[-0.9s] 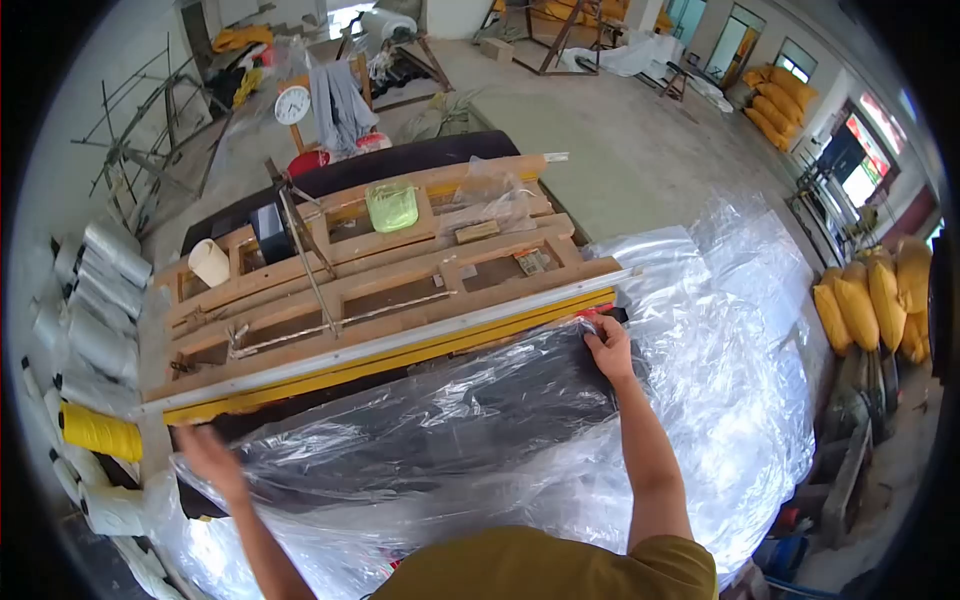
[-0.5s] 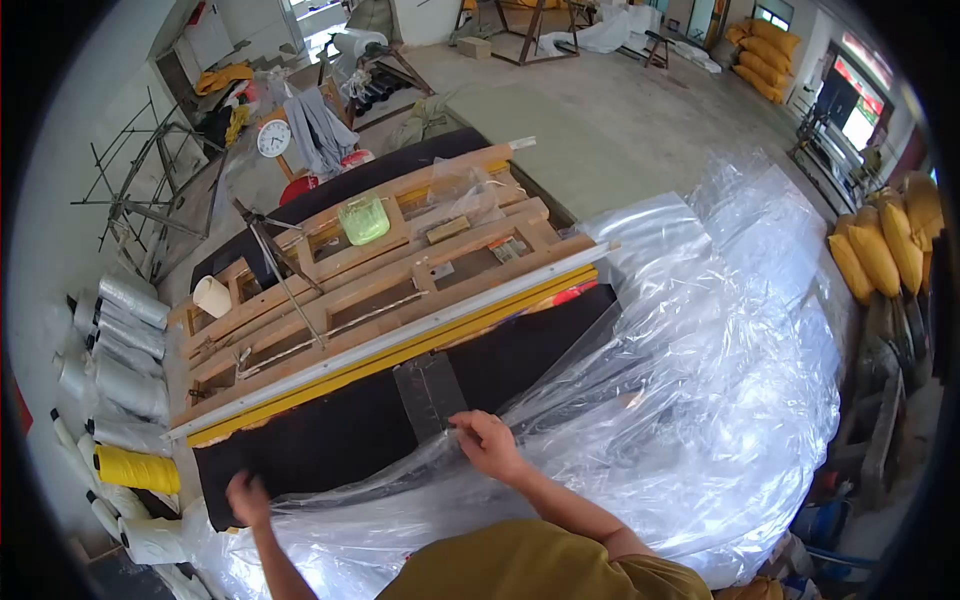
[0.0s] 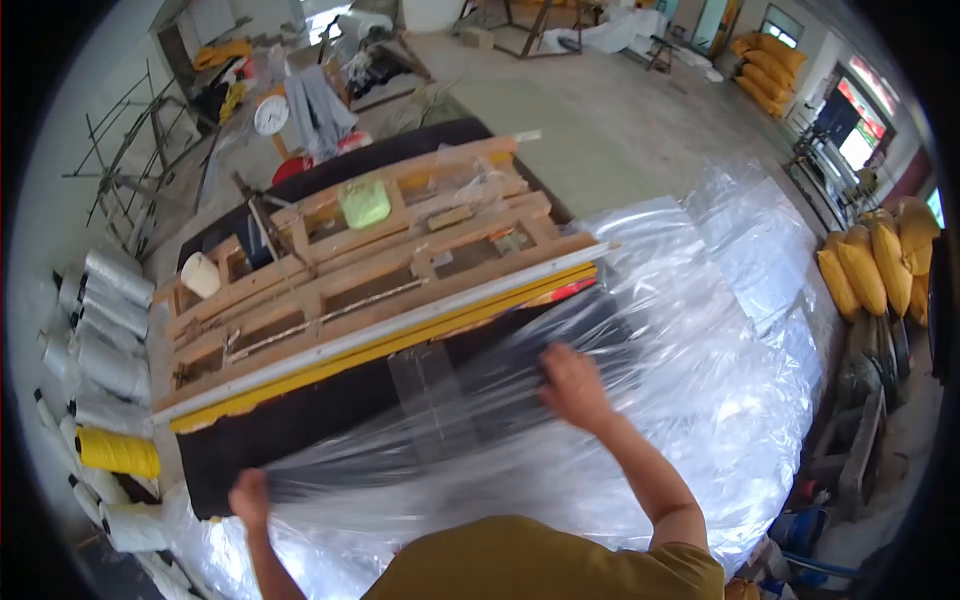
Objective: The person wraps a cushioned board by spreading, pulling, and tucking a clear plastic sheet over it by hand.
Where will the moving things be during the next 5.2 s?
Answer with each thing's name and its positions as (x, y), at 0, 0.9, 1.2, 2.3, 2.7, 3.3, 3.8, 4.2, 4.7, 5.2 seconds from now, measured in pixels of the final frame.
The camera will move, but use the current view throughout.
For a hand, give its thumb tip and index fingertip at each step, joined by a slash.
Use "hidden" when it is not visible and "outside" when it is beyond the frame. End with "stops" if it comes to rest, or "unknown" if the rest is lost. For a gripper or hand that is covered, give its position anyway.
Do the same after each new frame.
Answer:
clear plastic sheet: (450, 457) (437, 405) (416, 442) (424, 466) (342, 448) (375, 422) (423, 438) (474, 475) (441, 476) (371, 482)
left hand: (261, 474)/(261, 477) (224, 462)/(225, 463) (218, 476)/(219, 478) (205, 545)/(203, 545) (189, 461)/(188, 462) (204, 416)/(199, 418) (315, 456)/(304, 457) (386, 449)/(375, 424) (248, 461)/(248, 464) (257, 452)/(259, 455)
right hand: (546, 389)/(546, 358) (705, 199)/(713, 192) (555, 311)/(580, 279) (504, 338)/(503, 319) (562, 278)/(565, 275) (581, 268)/(585, 252) (566, 305)/(568, 308) (449, 420)/(448, 420) (569, 373)/(581, 346) (402, 479)/(396, 473)

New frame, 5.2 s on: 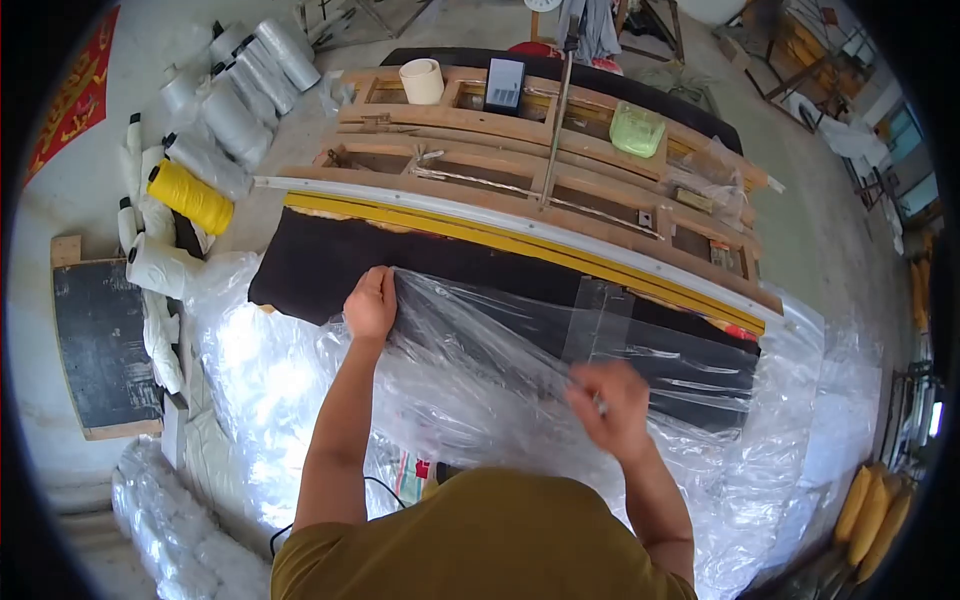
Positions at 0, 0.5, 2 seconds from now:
clear plastic sheet: (510, 382) (512, 368) (557, 363)
left hand: (389, 277)/(386, 280) (386, 272)/(384, 274) (278, 269)/(275, 271)
right hand: (557, 401)/(560, 393) (504, 428)/(504, 420) (740, 363)/(746, 363)

